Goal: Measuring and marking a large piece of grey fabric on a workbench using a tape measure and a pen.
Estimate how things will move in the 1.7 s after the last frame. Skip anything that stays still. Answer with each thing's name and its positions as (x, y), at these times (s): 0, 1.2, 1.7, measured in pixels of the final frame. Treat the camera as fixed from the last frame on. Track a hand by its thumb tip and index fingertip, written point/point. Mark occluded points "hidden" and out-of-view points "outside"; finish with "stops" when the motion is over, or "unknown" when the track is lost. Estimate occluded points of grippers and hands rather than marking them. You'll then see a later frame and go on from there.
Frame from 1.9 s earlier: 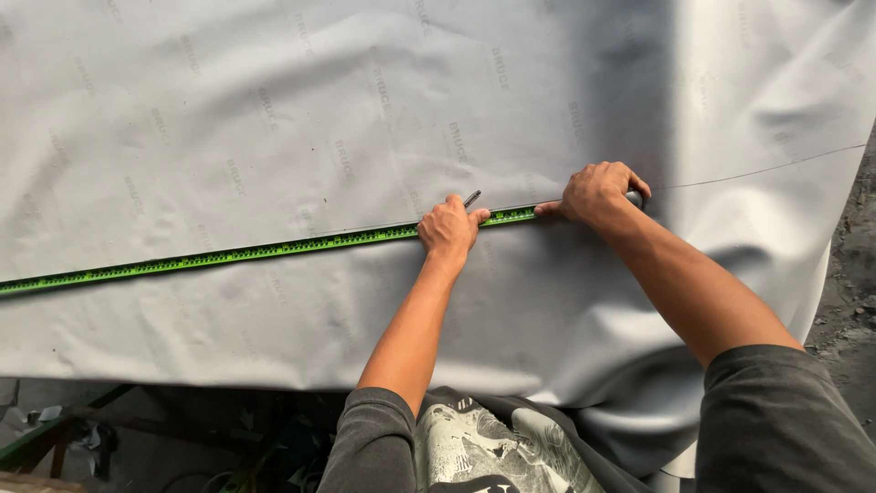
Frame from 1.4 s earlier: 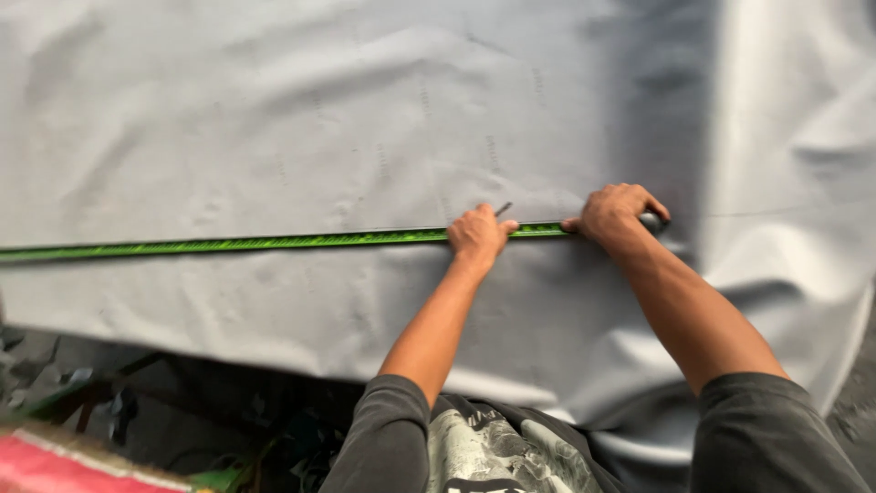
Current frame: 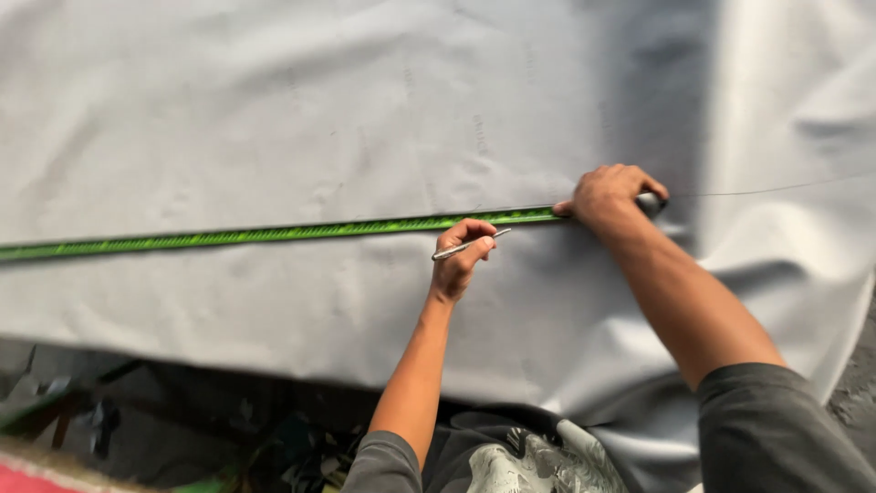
dark pen: (469, 245) (507, 206) (503, 205)
left hand: (492, 239)/(494, 230) (525, 207)/(530, 204) (525, 207)/(530, 205)
right hand: (558, 208)/(607, 192) (552, 215)/(596, 206) (554, 213)/(595, 203)

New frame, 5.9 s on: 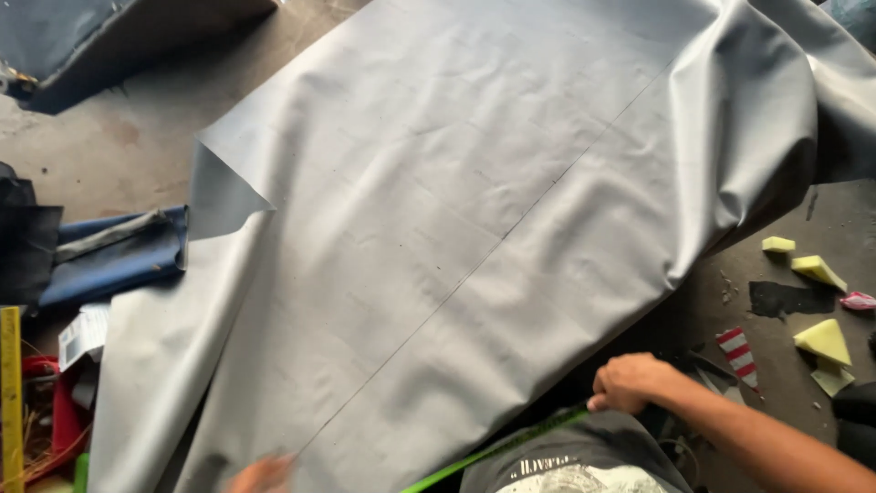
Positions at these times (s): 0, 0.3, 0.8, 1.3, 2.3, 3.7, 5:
tape measure with green blade: (609, 397) (645, 284) (667, 138) (683, 89) (696, 58) (670, 93) (665, 101)
dark pen: hidden (533, 352) (525, 250) (544, 220) (541, 217) (402, 347) (550, 215)
left hand: (278, 479)/(282, 451) (545, 351)/(532, 352) (516, 258)/(519, 257) (549, 221)/(543, 223) (546, 221)/(543, 222) (407, 366)/(394, 351) (554, 215)/(547, 222)
right hand: (588, 406)/(608, 404) (631, 295)/(661, 294) (647, 146)/(665, 147) (644, 118)/(667, 108) (666, 94)/(701, 83) (638, 132)/(666, 119) (628, 132)/(653, 125)

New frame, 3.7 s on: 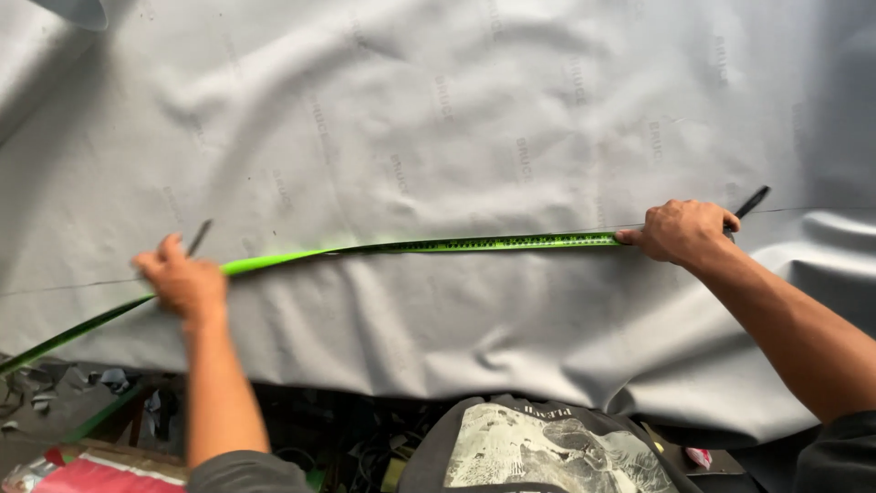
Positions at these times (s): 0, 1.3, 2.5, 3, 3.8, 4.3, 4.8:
tape measure with green blade: (684, 233) (675, 233) (668, 228) (778, 214) (839, 211) (826, 218) (803, 229)
dark pen: (197, 240) (440, 235) (437, 216) (414, 216) (409, 220) (409, 221) (484, 209)
left hand: (192, 259)/(179, 241) (444, 238)/(430, 239) (464, 237)/(428, 232) (445, 238)/(405, 232) (441, 241)/(402, 236) (441, 241)/(401, 239) (503, 225)/(475, 219)
right hand: (620, 231)/(668, 242) (608, 223)/(650, 234) (596, 223)/(648, 242) (679, 217)/(744, 236) (714, 209)/(783, 214) (707, 217)/(772, 215) (701, 214)/(752, 218)

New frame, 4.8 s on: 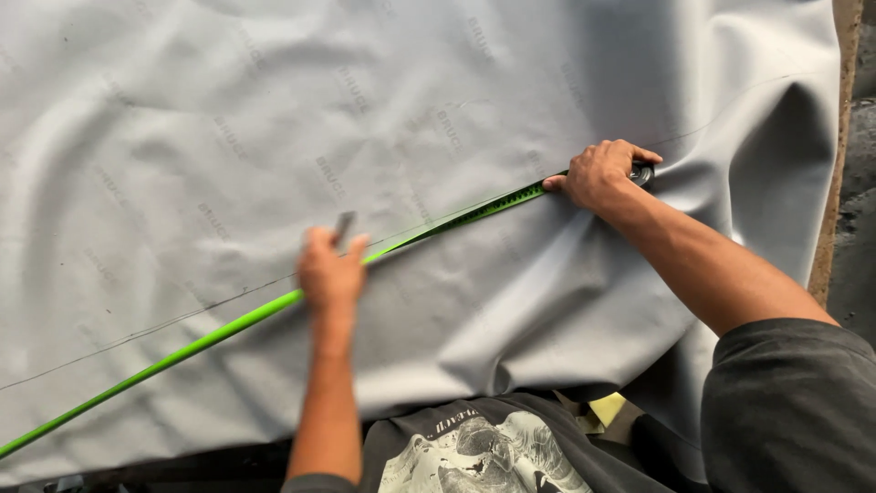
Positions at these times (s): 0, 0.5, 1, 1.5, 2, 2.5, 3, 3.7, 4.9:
tape measure with green blade: (638, 174) (641, 170) (709, 143) (678, 154) (673, 162) (679, 167) (667, 175) (658, 169) (653, 164)
dark pen: (341, 229) (524, 175) (524, 169) (521, 168) (522, 170) (534, 153) (549, 179) (547, 171) (542, 169)
left hand: (364, 240)/(336, 241) (532, 189)/(501, 189) (533, 188)/(500, 187) (531, 189)/(498, 188) (531, 188)/(501, 190) (554, 130)/(565, 161) (564, 174)/(563, 176) (563, 168)/(566, 172) (558, 164)/(559, 170)
right hand: (550, 182)/(599, 173) (549, 188)/(598, 175) (599, 170)/(663, 147) (651, 163)/(661, 155) (656, 174)/(656, 159) (662, 175)/(662, 164) (657, 180)/(658, 174) (610, 202)/(614, 177) (643, 177)/(650, 170)

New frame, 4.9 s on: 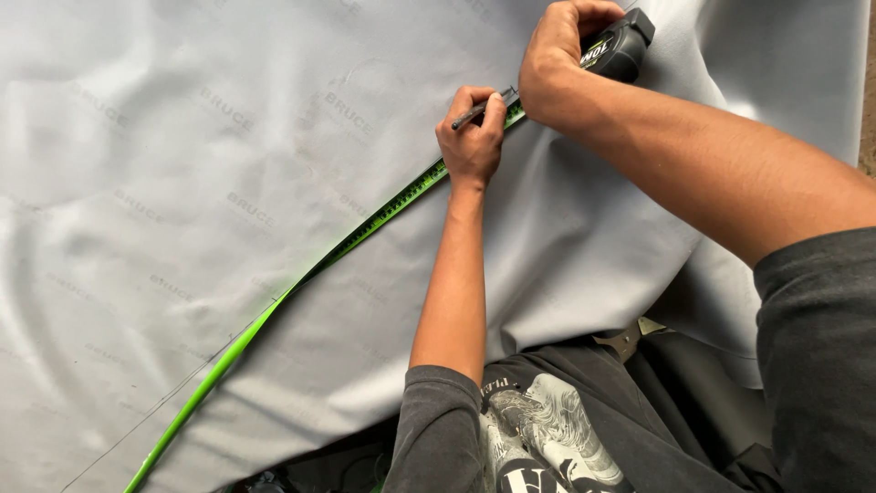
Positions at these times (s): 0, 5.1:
tape measure with green blade: (616, 49) (580, 465)
dark pen: (476, 112) (468, 454)
left hand: (492, 101)/(496, 106) (477, 455)/(478, 453)
right hand: (607, 71)/(615, 57) outside/(584, 484)

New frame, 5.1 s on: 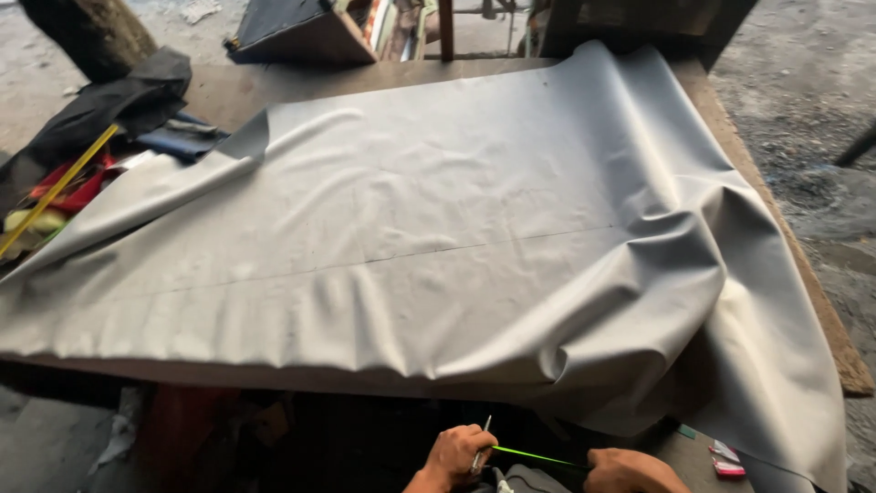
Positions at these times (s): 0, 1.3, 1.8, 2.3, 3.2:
tape measure with green blade: (602, 471) (532, 469) (421, 445) (310, 421) outside
dark pen: (482, 444) (501, 462) (439, 436) hidden hidden
left hand: (490, 450)/(492, 447) (512, 471)/(502, 464) (461, 453)/(452, 443) (305, 414)/(306, 399) outside

